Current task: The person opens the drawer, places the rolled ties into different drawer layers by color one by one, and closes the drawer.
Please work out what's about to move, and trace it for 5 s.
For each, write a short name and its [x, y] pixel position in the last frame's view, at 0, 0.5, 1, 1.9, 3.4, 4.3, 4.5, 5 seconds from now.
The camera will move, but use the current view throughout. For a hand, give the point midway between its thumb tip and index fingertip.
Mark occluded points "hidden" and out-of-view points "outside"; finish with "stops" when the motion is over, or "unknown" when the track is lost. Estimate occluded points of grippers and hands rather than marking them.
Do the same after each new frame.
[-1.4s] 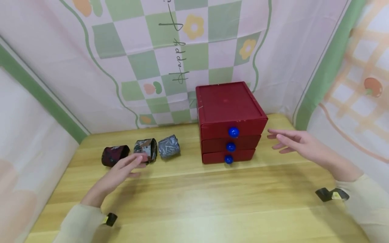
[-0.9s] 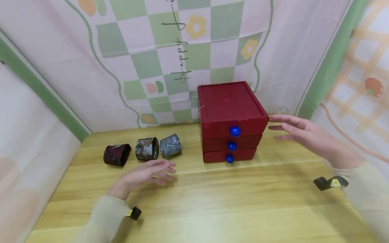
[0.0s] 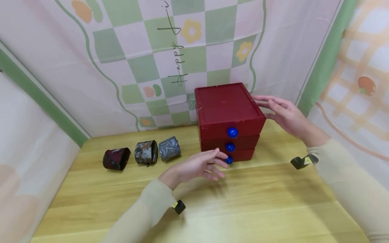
red plastic drawer with blue knob: [233, 128] [233, 128] [233, 128] [233, 128] [233, 130] [235, 136] [235, 136] [237, 140]
left hand: [231, 155] [240, 144] [245, 138] [248, 134] [250, 137] [251, 143] [251, 144] [251, 149]
right hand: [270, 101] [265, 100] [257, 104] [254, 106] stops

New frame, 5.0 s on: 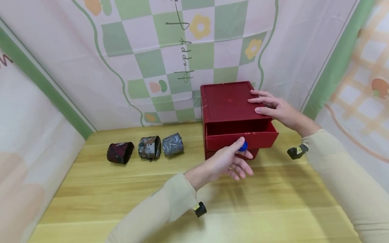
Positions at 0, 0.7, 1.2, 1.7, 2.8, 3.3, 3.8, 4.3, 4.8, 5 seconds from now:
red plastic drawer with blue knob: [242, 140] [244, 142] [245, 147] [246, 149] stops
left hand: [256, 149] [261, 159] [264, 170] [265, 175] [264, 180] [266, 189] [251, 180] [209, 141] [179, 122] [167, 117]

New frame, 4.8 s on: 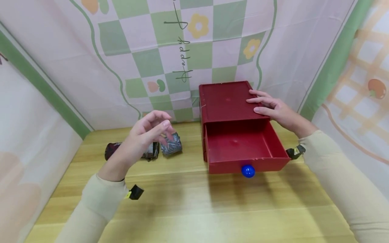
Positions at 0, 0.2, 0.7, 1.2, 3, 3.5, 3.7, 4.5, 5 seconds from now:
rolled dark red patterned tie: [111, 150] [111, 150] [111, 150] [111, 150] hidden [122, 154] stops
left hand: [178, 122] [166, 118] [142, 114] [133, 118] unknown

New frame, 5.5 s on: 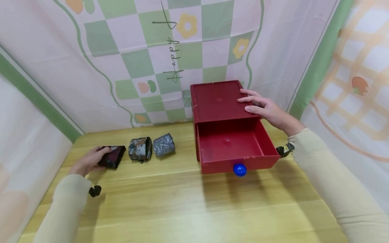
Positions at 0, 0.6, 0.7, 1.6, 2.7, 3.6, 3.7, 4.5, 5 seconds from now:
rolled dark red patterned tie: [112, 157] [112, 157] [112, 157] [108, 155] [111, 155] [114, 142] [115, 141] [121, 140] [127, 138]
left hand: [117, 149] [116, 150] [116, 150] [114, 150] [116, 152] [117, 140] [118, 138] [125, 137] [134, 135]

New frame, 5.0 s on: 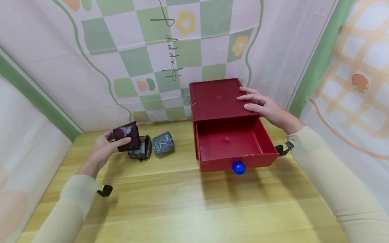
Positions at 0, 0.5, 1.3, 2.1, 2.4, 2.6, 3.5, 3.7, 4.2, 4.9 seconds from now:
rolled dark red patterned tie: [126, 137] [130, 137] [144, 134] [151, 133] [152, 134] [154, 134] [167, 126] [171, 126] [188, 129] [203, 131]
left hand: [134, 134] [137, 134] [151, 132] [159, 127] [161, 129] [162, 130] [175, 125] [180, 124] [196, 125] [210, 126]

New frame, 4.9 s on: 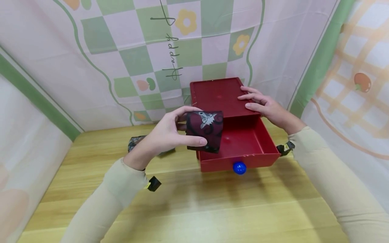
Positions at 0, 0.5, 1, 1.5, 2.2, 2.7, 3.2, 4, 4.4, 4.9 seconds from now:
rolled dark red patterned tie: [204, 131] [216, 132] [224, 134] [231, 138] [234, 141] [234, 142] [231, 142] [234, 140] stops
left hand: [211, 126] [222, 127] [232, 132] [239, 137] [236, 143] [241, 134] [236, 141] [238, 140] [238, 139] [249, 139]

